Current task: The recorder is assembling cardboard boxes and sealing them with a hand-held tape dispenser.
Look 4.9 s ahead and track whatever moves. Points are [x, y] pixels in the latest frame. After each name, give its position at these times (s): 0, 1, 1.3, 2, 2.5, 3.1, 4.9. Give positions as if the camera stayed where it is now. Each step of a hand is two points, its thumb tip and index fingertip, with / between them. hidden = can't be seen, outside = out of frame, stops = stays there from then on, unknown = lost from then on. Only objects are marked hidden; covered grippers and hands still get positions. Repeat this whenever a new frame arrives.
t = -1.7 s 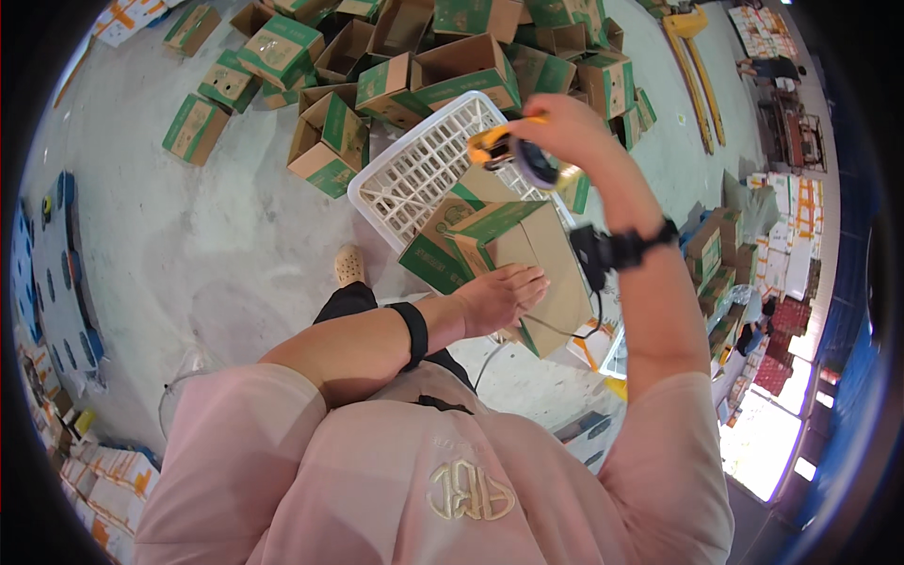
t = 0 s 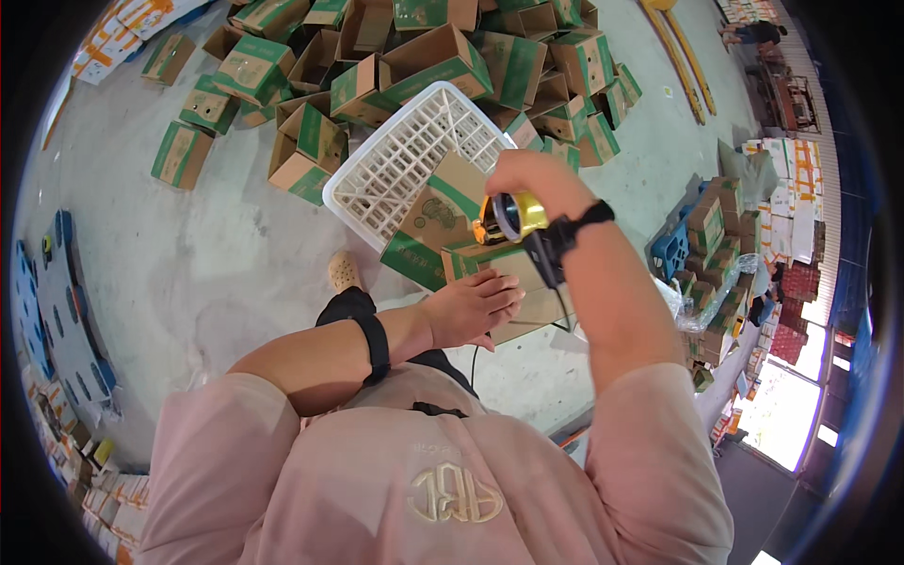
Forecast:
yellow tape dispenser: [508, 216] [527, 277] [553, 309] [558, 291] [540, 211] [650, 225] [548, 280]
green and brown cardboard box: [501, 287] [491, 109] stops
green and brown cardboard box: [439, 219] [468, 239] [483, 236] [526, 265] [545, 275] [482, 279] [496, 269]
left hand: [482, 348]/[512, 306] [415, 225]/[396, 191] [423, 226]/[429, 218] [488, 203]/[480, 160] [491, 249]/[504, 225] [498, 328]/[531, 308] [473, 216]/[472, 213]
right hand: [495, 177]/[509, 170] [530, 301]/[529, 293] [549, 318]/[547, 312] [552, 314]/[568, 289] [540, 243]/[564, 202] [657, 243]/[666, 223] [553, 319]/[590, 277]

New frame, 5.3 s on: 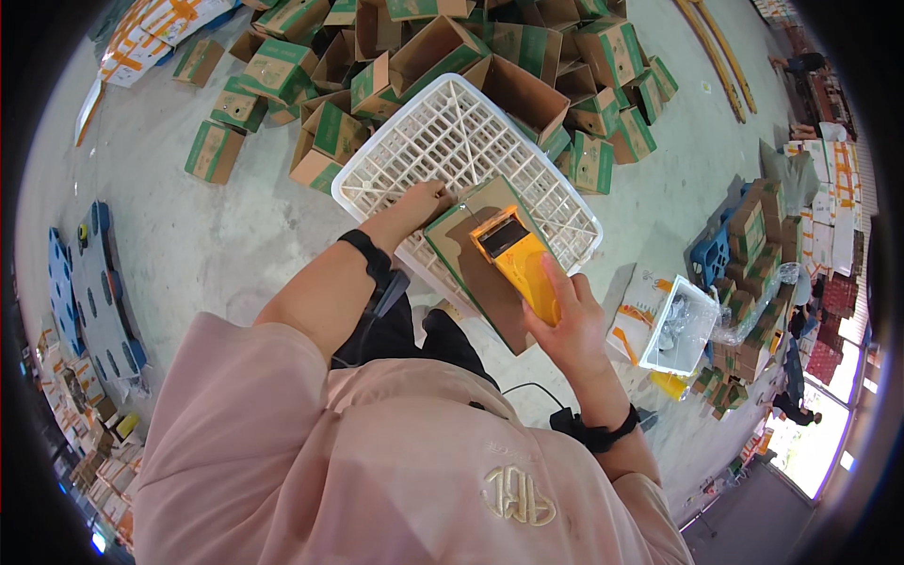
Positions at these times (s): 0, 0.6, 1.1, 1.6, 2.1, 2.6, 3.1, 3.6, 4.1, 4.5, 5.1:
yellow tape dispenser: [517, 261] [545, 372] [621, 235] [521, 165] [572, 381] [549, 264] [587, 345] [550, 459] [603, 429] [634, 398] [726, 310]
green and brown cardboard box: [490, 266] [504, 266] [522, 263] [511, 262] [521, 264] [524, 186] hidden hidden hidden hidden hidden
left hand: [449, 194]/[436, 189] [482, 199]/[466, 196] [469, 305]/[489, 240] [468, 340]/[512, 292] [468, 339]/[512, 292] [453, 208]/[436, 171] [463, 261]/[468, 244] [587, 373]/[590, 351] [638, 309]/[635, 288] [698, 253]/[693, 239] [698, 151]/[685, 142]
right hand: [530, 305]/[548, 254] [551, 399]/[562, 366] [621, 270]/[650, 247] [516, 143]/[536, 137] [569, 381]/[587, 359] [551, 263]/[585, 229] [605, 357]/[590, 347] [539, 470]/[536, 465] [592, 439]/[592, 428] [627, 408]/[624, 402] [723, 316]/[719, 312]

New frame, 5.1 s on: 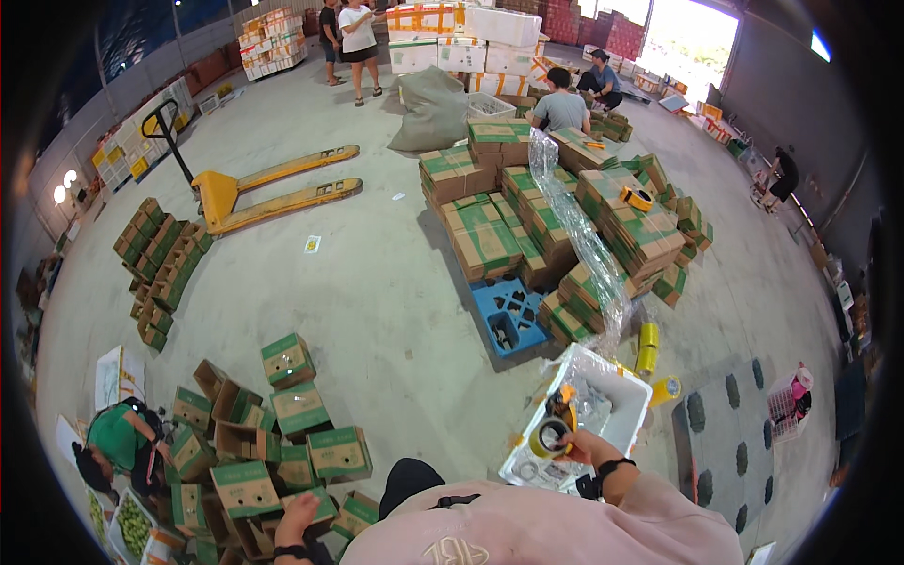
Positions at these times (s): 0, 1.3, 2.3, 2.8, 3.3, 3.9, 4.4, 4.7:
yellow tape dispenser: [555, 424] [503, 199] [516, 171] [520, 175] [497, 186] [497, 179] [447, 207] [397, 257]
stack of flattened cardboard boxes: [499, 140] [499, 140] [499, 140] [502, 144] [471, 157] [462, 146] [459, 160] [443, 194]
left hand: [317, 500]/[312, 497] [331, 196]/[327, 203] [465, 127]/[462, 136] [486, 137]/[486, 148] [444, 155]/[444, 166] [446, 145]/[448, 153] [461, 155]/[459, 163] [461, 179]/[455, 190]
right hand: [558, 442]/[553, 439] [495, 202]/[489, 207] [510, 168]/[506, 174] [516, 173]/[512, 178] [493, 184]/[486, 187] [487, 175]/[480, 178] [445, 201]/[452, 201] [399, 250]/[413, 245]

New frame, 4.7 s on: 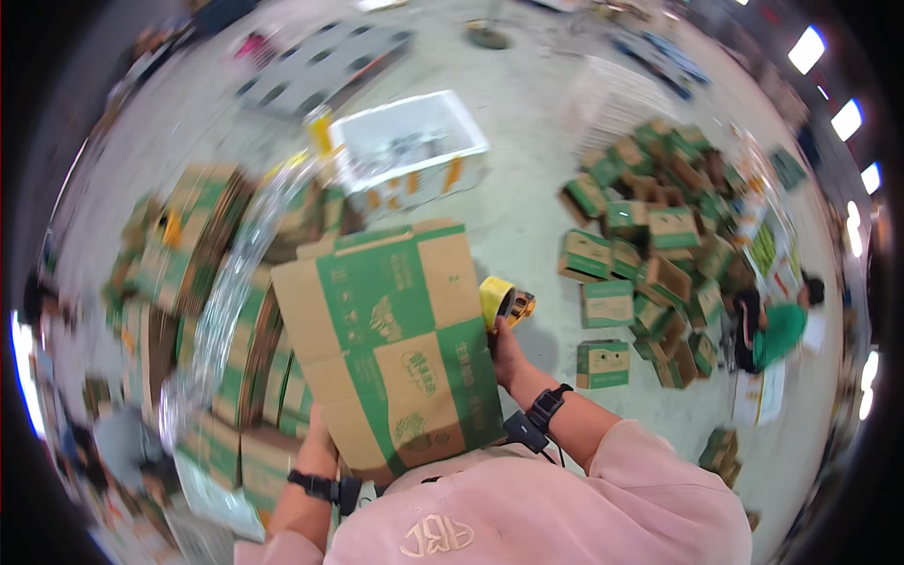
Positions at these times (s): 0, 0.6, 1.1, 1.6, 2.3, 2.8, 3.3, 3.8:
yellow tape dispenser: [504, 304] [640, 269] [666, 209] [660, 143] [653, 122] [616, 95] [679, 136] [619, 122]
stack of flattened cardboard boxes: [393, 346] [579, 205] [631, 135] [623, 86] [638, 81] [636, 77] [614, 104] [614, 91]
left hand: [334, 378]/[355, 372] [499, 187]/[517, 207] [582, 109]/[589, 132] [588, 63]/[594, 80] [625, 58]/[624, 71] [641, 70]/[636, 76] [595, 56]/[586, 67] [617, 56]/[614, 67]
right hand: [496, 315]/[470, 320] [628, 261]/[602, 254] [657, 195]/[643, 188] [652, 138]/[636, 133] [650, 117]/[640, 114] [612, 95]/[611, 88] [675, 131]/[671, 137] [613, 111]/[606, 114]

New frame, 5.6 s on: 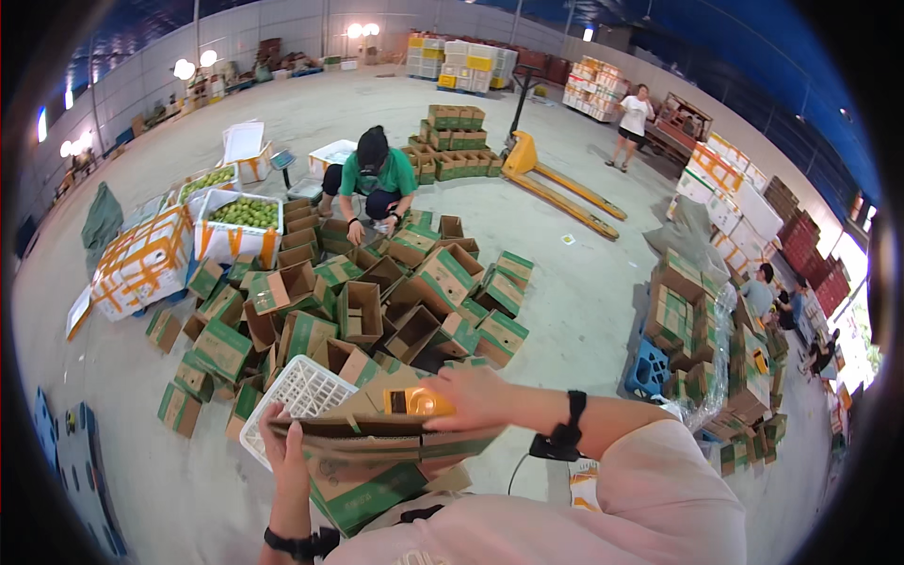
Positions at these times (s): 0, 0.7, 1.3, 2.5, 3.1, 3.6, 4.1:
yellow tape dispenser: [415, 403] [433, 342] [418, 402] [389, 423] [282, 346] [298, 393] [482, 445]
green and brown cardboard box: [384, 435] [437, 435] [389, 468] [367, 447] [335, 441] [343, 453] [378, 433]
left hand: [295, 426]/[277, 403] [484, 460]/[504, 423] [351, 524]/[358, 503] [331, 420]/[315, 402] [392, 471]/[373, 427] [392, 473]/[377, 435] [390, 472]/[373, 446]
right hand: [435, 422]/[432, 376] [445, 365]/[449, 335] [439, 406]/[424, 375] [419, 446]/[413, 402] [257, 334]/[276, 322] [280, 393]/[291, 372] [484, 457]/[477, 435]

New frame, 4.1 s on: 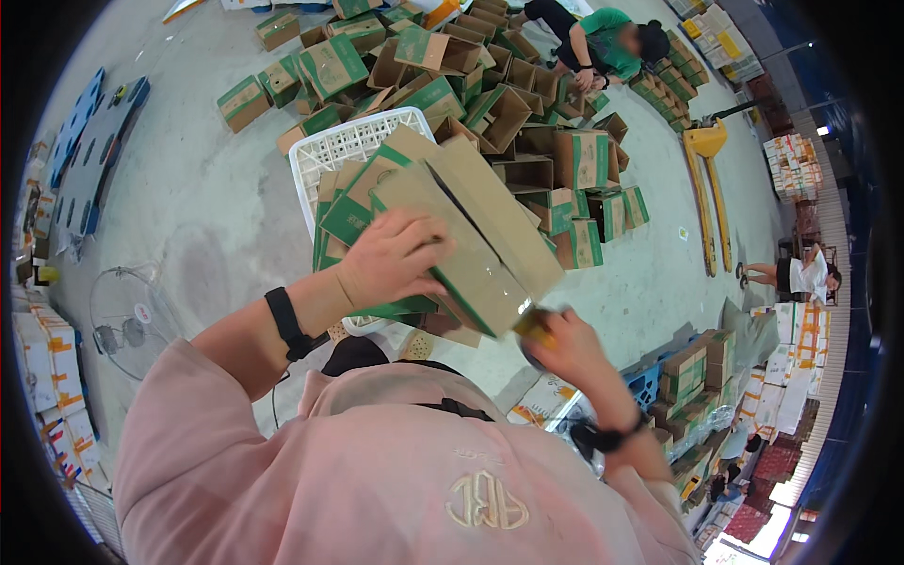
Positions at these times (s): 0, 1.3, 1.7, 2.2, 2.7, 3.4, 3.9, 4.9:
yellow tape dispenser: [535, 329] [494, 265] [521, 267] [507, 262] [531, 269] [506, 296] [442, 286] [438, 169]
green and brown cardboard box: [469, 237] [483, 185] [338, 69] stops
green and brown cardboard box: [379, 181] [379, 181] [426, 197] [421, 217] [406, 246] [391, 219] [387, 228] [394, 262]
left hand: [435, 288]/[447, 247] [435, 271]/[462, 226] [361, 203]/[344, 170] [358, 218]/[345, 178] [333, 261]/[327, 239] [299, 198]/[318, 182] [321, 158]/[328, 115] [379, 304]/[395, 288]
right hand: [529, 342]/[538, 315] [501, 288]/[523, 271] [519, 287]/[514, 278] [511, 278]/[510, 269] [538, 276]/[536, 280] [513, 313]/[506, 303] [436, 345]/[470, 282] [452, 196]/[472, 149]

